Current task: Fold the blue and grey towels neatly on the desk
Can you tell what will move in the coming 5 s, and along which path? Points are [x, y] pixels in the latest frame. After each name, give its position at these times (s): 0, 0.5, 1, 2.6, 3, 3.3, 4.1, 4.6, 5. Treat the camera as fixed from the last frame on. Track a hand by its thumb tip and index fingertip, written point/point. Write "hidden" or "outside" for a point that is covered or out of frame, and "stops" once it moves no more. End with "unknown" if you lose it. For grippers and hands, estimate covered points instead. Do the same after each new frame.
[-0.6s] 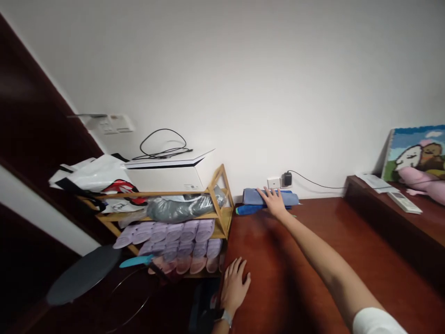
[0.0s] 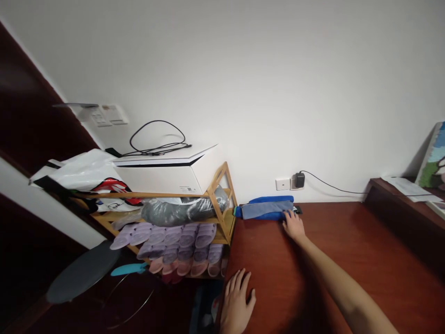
blue towel with white tag: [273, 199] [271, 201] [290, 200] hidden [301, 283] [302, 282] [290, 287] [279, 289] [281, 310]
left hand: [248, 291]/[250, 272] [246, 296]/[249, 274] [247, 291]/[249, 272] [270, 230]/[271, 226] [290, 323]/[292, 306] [303, 319]/[304, 301] [282, 313]/[282, 293] [271, 299]/[275, 284] [313, 312]/[308, 301]
right hand: [286, 222]/[283, 214] [288, 198]/[290, 196] [296, 210]/[297, 209] unknown

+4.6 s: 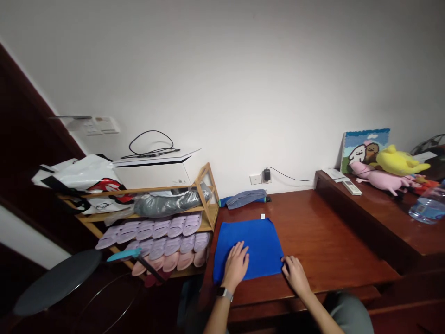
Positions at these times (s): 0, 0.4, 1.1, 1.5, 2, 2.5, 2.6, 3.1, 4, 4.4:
blue towel with white tag: [249, 249] [246, 251] [246, 227] [274, 244] [281, 243] [267, 218] [268, 236] [274, 208] [275, 248] [277, 259]
left hand: [244, 255]/[247, 248] [266, 249]/[266, 247] [166, 221]/[157, 219] [224, 225]/[226, 222] [230, 202]/[230, 200] [200, 212]/[200, 215] [197, 212]/[197, 214] [204, 193]/[203, 197] [208, 275]/[210, 274] [203, 291]/[207, 289]
right hand: [285, 263]/[281, 262] [271, 252]/[265, 247] [327, 202]/[326, 201] [321, 199]/[317, 196] [315, 179]/[311, 176] [340, 193]/[338, 193] [343, 191]/[341, 192] [345, 177]/[346, 181] [351, 264]/[347, 265] [358, 278]/[351, 274]

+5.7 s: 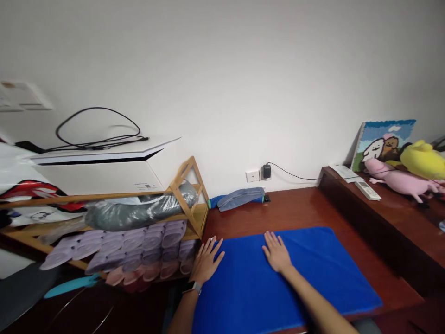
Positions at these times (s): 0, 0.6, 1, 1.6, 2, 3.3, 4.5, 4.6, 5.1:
left hand: [222, 253]/[222, 239] [220, 250]/[219, 237] [218, 249]/[216, 237] [219, 250]/[217, 236] [219, 249]/[216, 235] [216, 298]/[213, 276] [217, 256]/[216, 243] stops
right hand: [264, 247]/[265, 234] [326, 234]/[330, 225] [270, 240]/[271, 227] [312, 234]/[314, 225] [328, 232]/[330, 224] [270, 280]/[270, 259] [271, 246]/[270, 233] [269, 245]/[268, 232] [326, 237]/[328, 227]

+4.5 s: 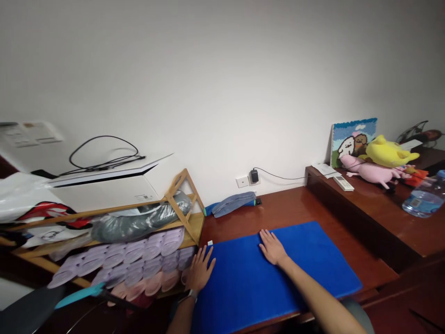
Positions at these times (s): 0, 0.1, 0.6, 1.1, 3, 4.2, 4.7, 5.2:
blue towel with white tag: [271, 274] [271, 274] [271, 274] [271, 274] [266, 263] [225, 296] [228, 288] [224, 292]
left hand: [212, 259]/[211, 248] [212, 258]/[210, 247] [213, 260]/[211, 247] [214, 260]/[209, 247] [356, 283]/[364, 279] outside unknown
right hand: [261, 244]/[261, 232] [259, 243]/[259, 232] [313, 231]/[316, 222] [264, 238]/[264, 226] [318, 222]/[316, 220] [204, 249]/[200, 251] [202, 255]/[199, 256] [199, 249]/[198, 250]

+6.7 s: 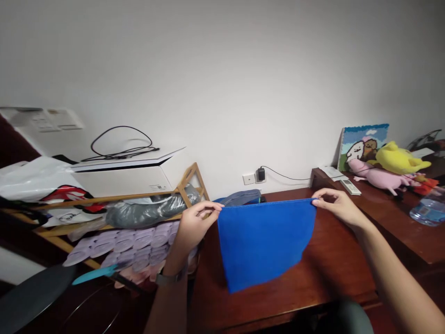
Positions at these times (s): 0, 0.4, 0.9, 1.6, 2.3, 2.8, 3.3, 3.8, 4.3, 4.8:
blue towel with white tag: [264, 239] [271, 265] stops
left hand: [218, 210]/[218, 210] [237, 221]/[240, 219] [261, 275]/[260, 257] [253, 256]/[250, 242] [263, 241]/[261, 231] [258, 235]/[256, 225] [242, 235]/[238, 226] [247, 237]/[244, 229] [265, 275]/[264, 257] [269, 282]/[268, 263]
right hand: [312, 202]/[312, 201] [281, 215]/[281, 215] [280, 262]/[281, 247] [274, 250]/[276, 236] [267, 239]/[267, 229] [268, 233]/[269, 222] [274, 228]/[277, 220] [272, 231]/[274, 223] [273, 276]/[273, 258] [276, 280]/[275, 261]

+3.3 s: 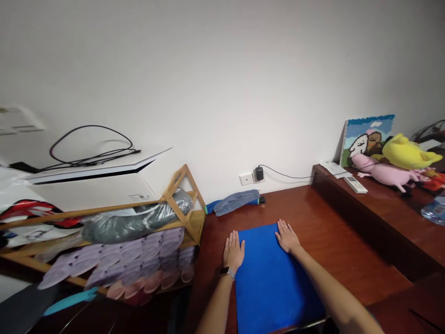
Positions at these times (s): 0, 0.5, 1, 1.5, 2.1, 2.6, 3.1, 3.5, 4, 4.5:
blue towel with white tag: [270, 274] [270, 274] [270, 274] [270, 274] [270, 274] [271, 282] [272, 280] [270, 283] stops
left hand: [242, 241]/[237, 231] [247, 244]/[243, 234] [269, 287]/[266, 267] [273, 296]/[271, 274] [255, 307]/[253, 284] [280, 307]/[275, 287] [261, 273]/[258, 257] [254, 276]/[250, 261] [265, 257]/[265, 243] [249, 252]/[246, 239]
right hand: [276, 232]/[278, 222] [274, 236]/[275, 226] [277, 288]/[276, 267] [281, 293]/[278, 270] [291, 289]/[293, 269] [295, 285]/[286, 265] [291, 270]/[293, 253] [282, 245]/[280, 231] [284, 249]/[286, 236] [281, 245]/[282, 233]

